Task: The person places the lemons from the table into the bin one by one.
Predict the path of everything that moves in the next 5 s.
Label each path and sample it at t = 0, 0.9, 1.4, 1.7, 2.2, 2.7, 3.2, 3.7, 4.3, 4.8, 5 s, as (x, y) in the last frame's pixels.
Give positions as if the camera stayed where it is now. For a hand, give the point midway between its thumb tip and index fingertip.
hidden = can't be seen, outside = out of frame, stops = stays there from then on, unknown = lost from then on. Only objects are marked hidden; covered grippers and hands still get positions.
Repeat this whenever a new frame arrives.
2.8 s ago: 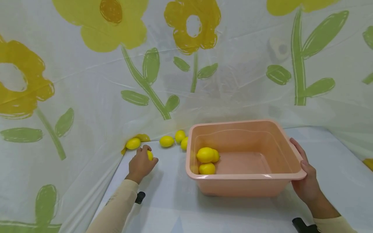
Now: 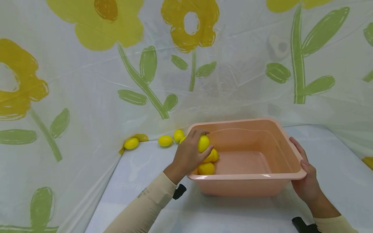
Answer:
yellow lemon: (202, 144) (206, 155) (206, 155) (206, 155) (207, 157) (208, 158) (209, 160) (209, 162) (210, 161) (239, 172) (239, 172)
yellow lemon: (207, 156) hidden hidden hidden hidden hidden (228, 161) (242, 167) stops
left hand: (210, 141) (214, 157) (213, 159) (213, 159) (211, 158) (211, 161) (211, 162) (212, 165) (211, 163) (212, 162) (213, 157)

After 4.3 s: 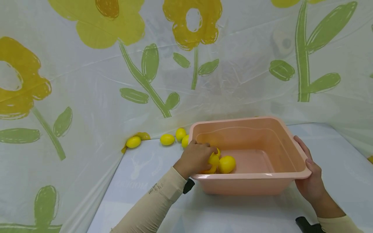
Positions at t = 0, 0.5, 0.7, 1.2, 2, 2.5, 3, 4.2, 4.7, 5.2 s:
yellow lemon: (213, 161) (243, 172) stops
left hand: (214, 162) (214, 161) (215, 156) (201, 138) (156, 139) (143, 142) (136, 145) (132, 145) (136, 144) (137, 145)

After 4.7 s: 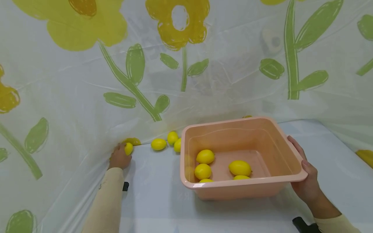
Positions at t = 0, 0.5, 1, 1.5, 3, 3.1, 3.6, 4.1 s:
yellow lemon: (127, 149) (128, 150) (130, 157) (136, 154) (172, 138) (176, 138) (199, 142) (206, 146)
left hand: (125, 151) (126, 151) (131, 157) (138, 152) (177, 133) (182, 133) (203, 139) (212, 148)

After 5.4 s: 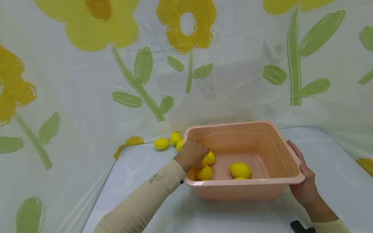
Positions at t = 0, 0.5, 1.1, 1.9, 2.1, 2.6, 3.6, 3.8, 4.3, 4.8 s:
yellow lemon: (180, 146) (180, 146) (180, 146) (180, 146) (180, 146) (181, 146) (180, 148) (179, 149) (178, 151) (177, 154)
left hand: (205, 160) (203, 158) (211, 154) (178, 132) (178, 137) (185, 143) (182, 147) (180, 148) (178, 151) (177, 153)

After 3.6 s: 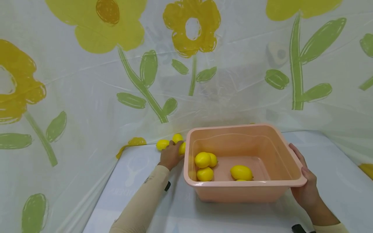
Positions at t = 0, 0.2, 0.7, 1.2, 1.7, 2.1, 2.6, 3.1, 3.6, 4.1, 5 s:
yellow lemon: (182, 149) (182, 150) (180, 152) (180, 155) (178, 158) (173, 159) (171, 152) (174, 143) (182, 139) (193, 137) (209, 147)
left hand: (184, 148) (183, 149) (180, 152) (180, 154) (177, 157) (173, 160) (169, 152) (174, 141) (183, 137) (194, 135) (211, 146)

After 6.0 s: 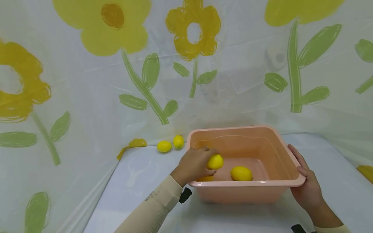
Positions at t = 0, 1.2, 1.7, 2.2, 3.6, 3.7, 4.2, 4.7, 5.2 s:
yellow lemon: (214, 162) (213, 169) (213, 172) (213, 174) (218, 175) (218, 175) (221, 176) (224, 178) (224, 178)
left hand: (217, 163) (214, 170) (214, 174) (215, 174) (217, 177) (218, 177) (218, 176) (218, 173) (213, 147)
right hand: (293, 155) (291, 154) (291, 154) (289, 155) (287, 166) stops

